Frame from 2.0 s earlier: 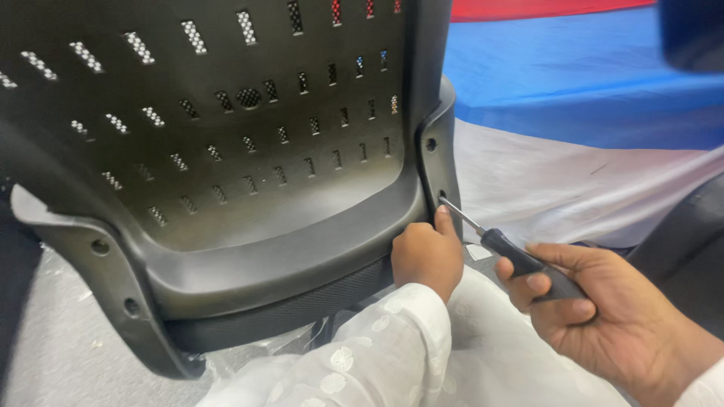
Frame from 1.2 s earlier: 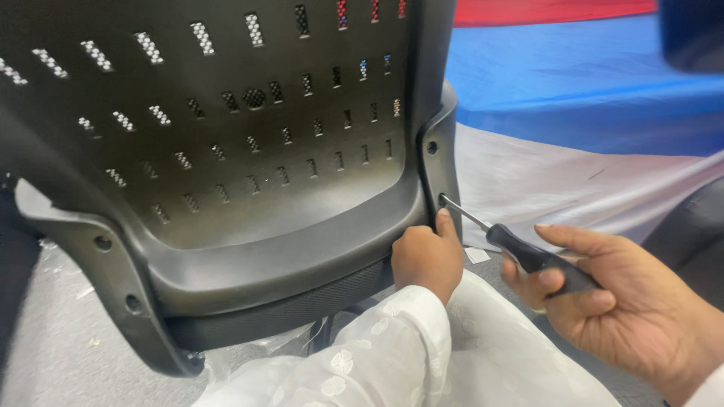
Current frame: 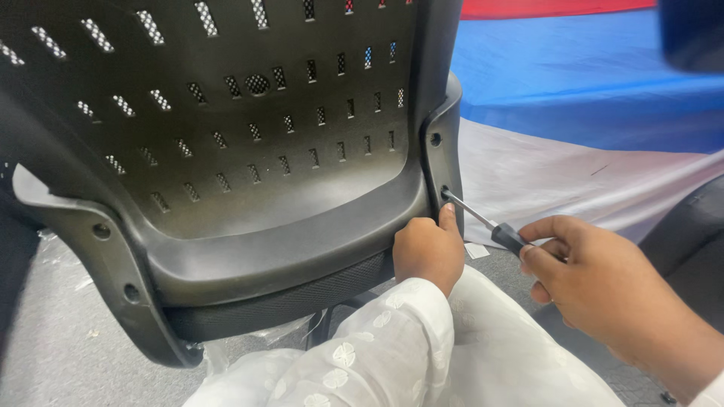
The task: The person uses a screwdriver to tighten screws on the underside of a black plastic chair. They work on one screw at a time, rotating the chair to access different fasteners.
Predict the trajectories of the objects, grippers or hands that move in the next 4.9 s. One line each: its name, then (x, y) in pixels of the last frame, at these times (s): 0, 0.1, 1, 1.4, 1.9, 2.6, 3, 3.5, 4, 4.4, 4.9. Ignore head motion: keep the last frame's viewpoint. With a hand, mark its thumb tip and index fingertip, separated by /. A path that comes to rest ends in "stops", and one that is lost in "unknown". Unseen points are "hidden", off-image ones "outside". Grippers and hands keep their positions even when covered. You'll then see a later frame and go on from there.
right hand: (534, 256)/(532, 255) (527, 243)/(517, 248) (521, 251)/(506, 259) (518, 262)/(513, 242) (520, 246)/(518, 258) (542, 227)/(516, 247) (523, 255)/(527, 251) (535, 242)/(523, 261) (536, 236)/(505, 245) (536, 258)/(535, 253) (528, 248)/(524, 252)

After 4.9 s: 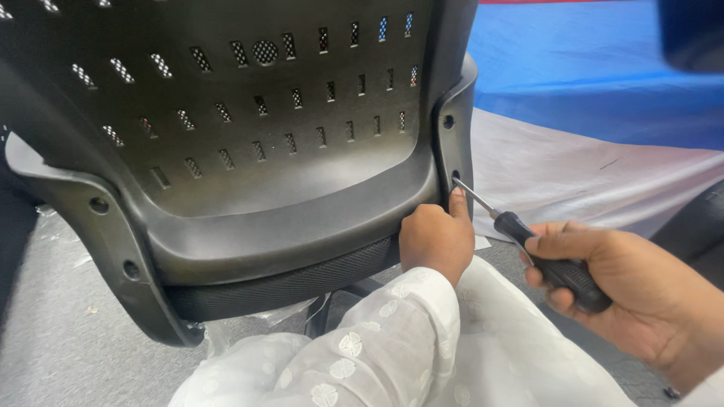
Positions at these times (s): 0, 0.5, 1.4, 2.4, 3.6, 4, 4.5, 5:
right hand: (538, 242)/(532, 246) (531, 260)/(535, 233) (539, 220)/(511, 226) (529, 238)/(515, 243) (536, 229)/(520, 237) (553, 220)/(531, 238) (538, 220)/(515, 230) (528, 239)/(522, 232)

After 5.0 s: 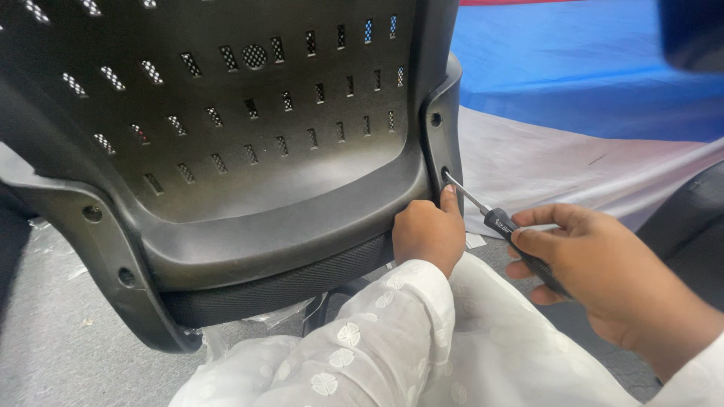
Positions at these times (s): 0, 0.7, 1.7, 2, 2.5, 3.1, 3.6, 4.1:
black-handled screwdriver: (506, 227) (502, 226) (504, 222) (501, 222) (497, 211) (493, 227) (493, 219) (508, 210)
right hand: (516, 234)/(511, 229) (516, 222)/(508, 233) (523, 217)/(498, 224) (522, 215)/(500, 232) (505, 216)/(494, 212) (509, 234)/(498, 236) (508, 233)/(503, 218) (533, 211)/(510, 215)

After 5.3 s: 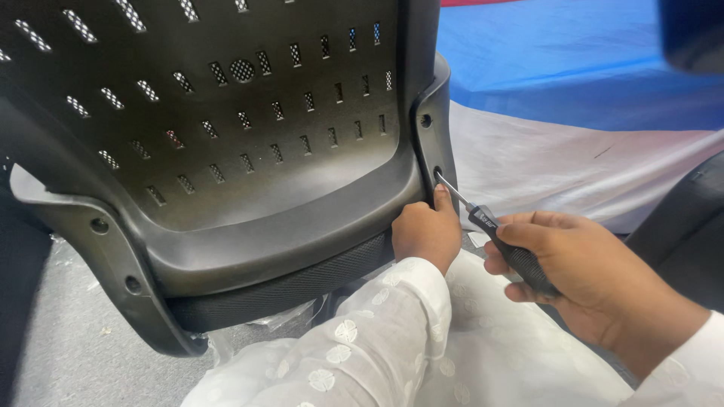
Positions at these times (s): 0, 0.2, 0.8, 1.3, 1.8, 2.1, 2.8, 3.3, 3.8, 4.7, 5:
black-handled screwdriver: (490, 226) (491, 225) (490, 229) (493, 222) (499, 226) (495, 227) (499, 212) (494, 207) (497, 211) (488, 223) (491, 218)
right hand: (502, 222)/(489, 234) (509, 235)/(497, 236) (502, 230)/(490, 234) (515, 214)/(494, 219) (522, 231)/(510, 225) (508, 233)/(493, 227) (520, 197)/(490, 215) (505, 212)/(494, 208) (510, 210)/(504, 219) (502, 217)/(487, 232) (504, 219)/(496, 213)

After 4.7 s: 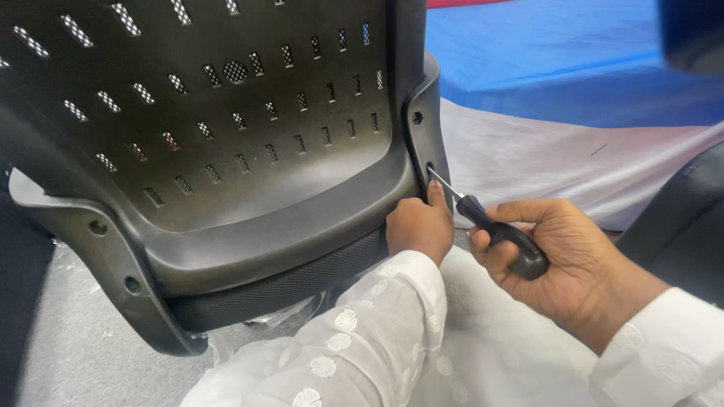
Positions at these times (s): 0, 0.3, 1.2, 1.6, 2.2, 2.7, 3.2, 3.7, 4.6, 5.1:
black-handled screwdriver: (480, 216) (483, 212) (420, 209) (338, 248) (398, 181) (325, 233) (274, 296) (262, 297) (237, 283) (252, 280)
black office chair with perforated back: (253, 157) (254, 159) (251, 171) (239, 185) (264, 169) (246, 180) (231, 166) (240, 175) (247, 153) (242, 166)
left hand: (434, 180)/(434, 219) (435, 184)/(436, 221) (332, 238)/(342, 238) (113, 267)/(71, 280) (206, 275)/(175, 295) (169, 251)/(190, 224) (162, 231)/(189, 213) (182, 236)/(209, 231) (167, 246)/(127, 171) (202, 251)/(115, 176)
right hand: (493, 210)/(479, 225) (495, 212)/(487, 206) (429, 256)/(423, 233) (366, 272)/(340, 210) (407, 217)/(408, 160) (331, 265)/(339, 245) (290, 337)/(298, 286) (285, 330)/(284, 288) (255, 314)/(250, 275) (273, 280)/(264, 268)

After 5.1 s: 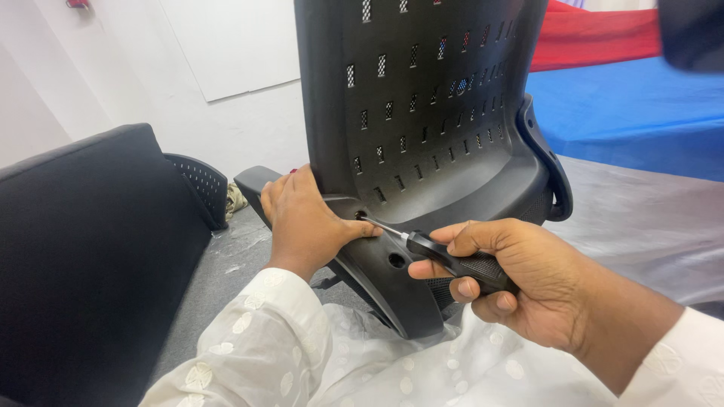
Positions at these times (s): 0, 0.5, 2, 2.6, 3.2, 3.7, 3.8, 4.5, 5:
right hand: (457, 245)/(434, 244) (447, 245)/(425, 254) (437, 237)/(421, 252) (440, 254)/(424, 238) (451, 243)/(430, 236) (445, 247)/(428, 239) (441, 243)/(422, 232) (441, 239)/(419, 233) (440, 244)/(420, 238)

